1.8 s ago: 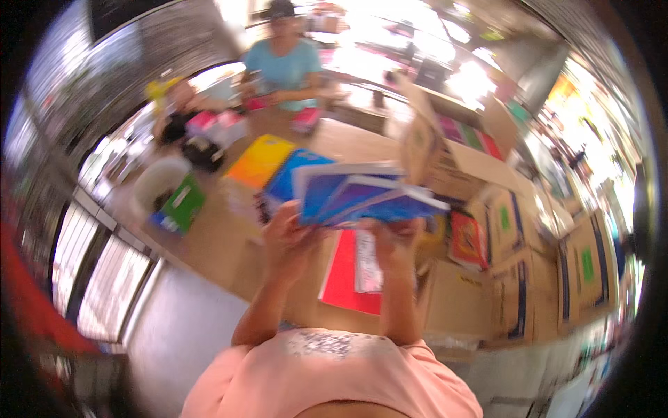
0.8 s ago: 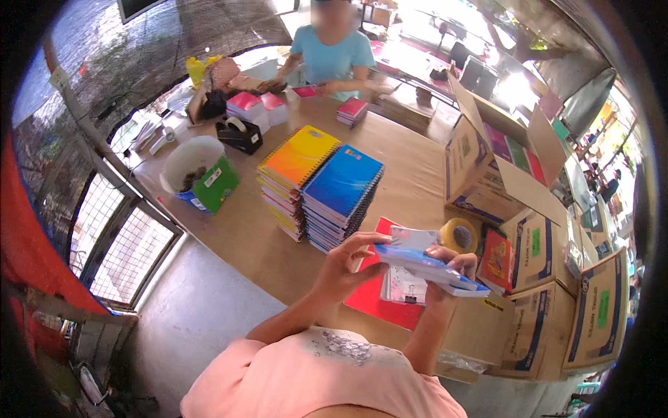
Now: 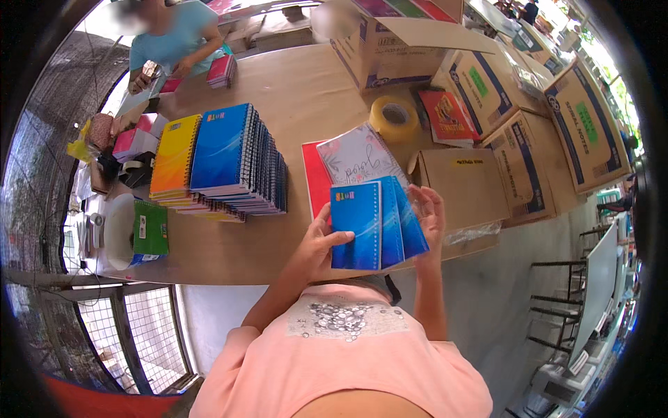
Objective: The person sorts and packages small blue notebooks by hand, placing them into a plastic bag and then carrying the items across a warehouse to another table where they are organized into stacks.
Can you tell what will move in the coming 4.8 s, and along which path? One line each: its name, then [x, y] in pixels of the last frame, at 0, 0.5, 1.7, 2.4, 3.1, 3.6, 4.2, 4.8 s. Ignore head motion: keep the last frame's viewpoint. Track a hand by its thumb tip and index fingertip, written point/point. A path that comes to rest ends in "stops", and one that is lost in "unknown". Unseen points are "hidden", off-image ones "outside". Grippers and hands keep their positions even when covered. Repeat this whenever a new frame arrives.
small bunch of blue notebook covers: [363, 225] [335, 220] [452, 196] [457, 188] stops
blue notebook cover: [410, 222] [409, 226] [490, 194] stops
clear plastic bag of notebook covers: [527, 71] [527, 71] [527, 71] [527, 71] [527, 73] [527, 79] [527, 148] [438, 225]
left hand: [355, 236]/[350, 203] [327, 238]/[338, 217] [441, 211]/[430, 174] [383, 142]/[373, 124] [347, 169]/[337, 153] [381, 156]/[377, 141] [440, 164]/[455, 164] [401, 248]/[370, 222]
right hand: [420, 211]/[418, 193] [414, 241]/[429, 220] [493, 202]/[501, 187] [456, 127]/[446, 113] [516, 81]/[524, 72] [538, 75]/[538, 79] [526, 147]/[514, 147] [437, 220]/[432, 195]

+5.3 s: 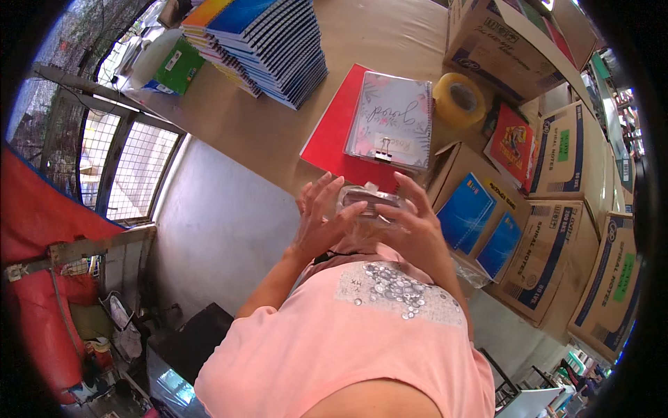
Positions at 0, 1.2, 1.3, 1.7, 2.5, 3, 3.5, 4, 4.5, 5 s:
clear plastic bag of notebook covers: [369, 207] [375, 219] [374, 225] [374, 230] [378, 228] [377, 226] [373, 227] [374, 226] [375, 216] [381, 217]
blue and white notebook cover pair: hidden hidden hidden hidden hidden [375, 230] [377, 231] [376, 234] [375, 215] [383, 209]
left hand: [353, 214]/[364, 205] [367, 250]/[375, 228] [365, 258]/[375, 239] [367, 262]/[378, 249] [367, 260]/[374, 244] [365, 260]/[373, 242] [363, 257]/[366, 232] [361, 252]/[364, 213] [368, 236]/[364, 198] [362, 240]/[367, 225]
right hand: [385, 227]/[381, 206] [406, 212]/[392, 191] [407, 221]/[394, 199] [405, 239]/[396, 209] [410, 244]/[406, 227] [405, 236]/[399, 224] [400, 254]/[394, 236] [400, 252]/[396, 241] [405, 228]/[402, 217] [406, 215]/[413, 207]

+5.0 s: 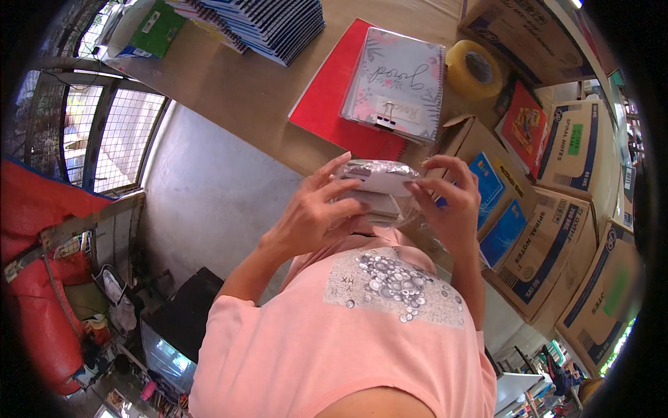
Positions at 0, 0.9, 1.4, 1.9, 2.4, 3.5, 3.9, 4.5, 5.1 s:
clear plastic bag of notebook covers: [378, 193] [372, 198] [371, 203] [371, 181] [379, 185] [382, 182] [376, 195] [374, 185] [380, 175]
blue and white notebook cover pair: [381, 184] [375, 188] [371, 178] [432, 139] [457, 98] [342, 67] stops
left hand: [356, 219]/[363, 203] [343, 215]/[351, 203] [358, 174]/[346, 164] [369, 189]/[348, 155] [367, 199]/[366, 180] [376, 210]/[372, 185] [367, 223]/[363, 203] [358, 181]/[363, 171] [365, 170]/[358, 160]
right hand: [407, 194]/[416, 185] [400, 217]/[396, 209] [396, 194]/[402, 181] [469, 148]/[472, 141] [504, 108]/[492, 114] [424, 92]/[420, 84] [394, 233]/[400, 213] [391, 213]/[398, 179] [396, 209]/[403, 202]

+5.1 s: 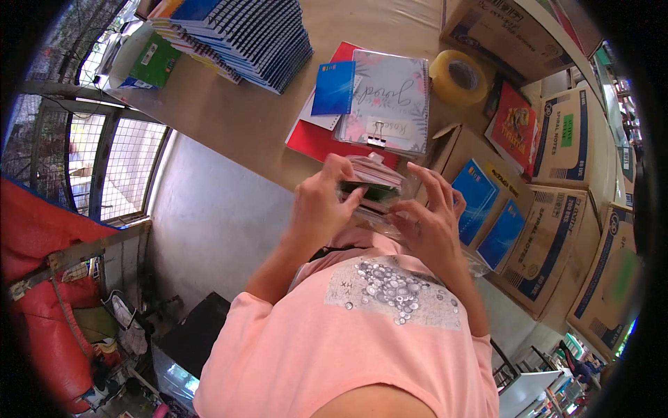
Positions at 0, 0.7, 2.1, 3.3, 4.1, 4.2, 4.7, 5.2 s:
clear plastic bag of notebook covers: [374, 191] [370, 192] [371, 194] [367, 210] [367, 209] [366, 209] [367, 196] [369, 201]
left hand: [359, 188]/[352, 180] [355, 207]/[361, 183] [365, 224]/[368, 205] [360, 244]/[364, 233] [362, 237]/[361, 207] [361, 239]/[361, 208] [358, 228]/[361, 209] [355, 234]/[362, 222]
right hand: [392, 223]/[398, 215] [391, 218]/[397, 208] [400, 198]/[404, 193] [396, 213]/[405, 206] [395, 210]/[403, 204] [394, 210]/[403, 203] [389, 204]/[400, 186] [396, 197]/[400, 188]

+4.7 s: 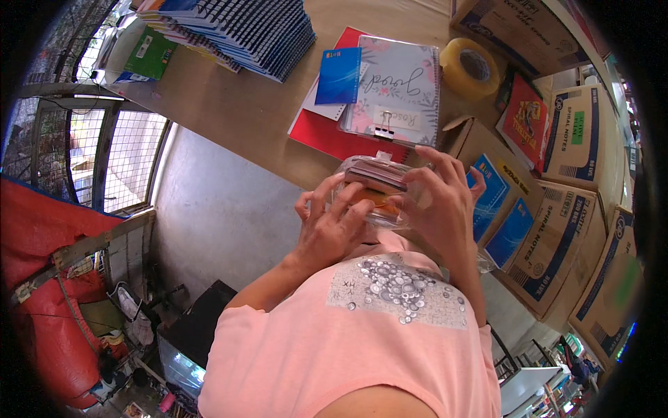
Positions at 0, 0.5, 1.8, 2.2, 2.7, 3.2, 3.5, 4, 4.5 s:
clear plastic bag of notebook covers: [374, 191] [376, 197] [369, 206] [373, 186] [374, 196] [376, 192] [376, 190] [370, 209] [367, 213]
left hand: [364, 224]/[368, 205] [360, 229]/[369, 218] [364, 244]/[367, 230] [363, 223]/[373, 209] [368, 225]/[375, 193] [375, 226]/[370, 203] [372, 222]/[372, 186] [366, 241]/[366, 223] [360, 250]/[361, 238]
right hand: [397, 200]/[409, 182] [405, 193]/[409, 184] [403, 201]/[405, 192] [404, 180]/[406, 171] [407, 190]/[406, 180] [412, 191]/[405, 179] [401, 187]/[398, 172] [403, 209]/[397, 189] [397, 219]/[389, 191]

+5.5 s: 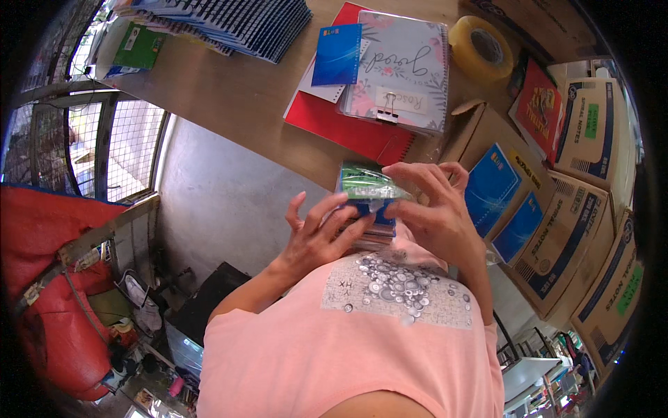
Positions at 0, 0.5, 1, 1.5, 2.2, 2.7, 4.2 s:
clear plastic bag of notebook covers: [369, 205] [370, 204] [372, 202] [374, 191] [373, 173] [379, 166] [380, 191]
blue notebook cover: [374, 212] [377, 204] [382, 197] hidden hidden hidden [379, 226]
left hand: [364, 242]/[364, 221] [357, 219]/[362, 196] [353, 201]/[363, 195] [358, 173]/[364, 166] [367, 156]/[366, 141] [369, 144]/[368, 132] [361, 179]/[357, 173]
right hand: [399, 216]/[388, 206] [415, 212]/[401, 195] [407, 234]/[406, 227] [401, 216]/[405, 209] [396, 189]/[399, 182] [413, 178]/[417, 163] [412, 254]/[420, 237]

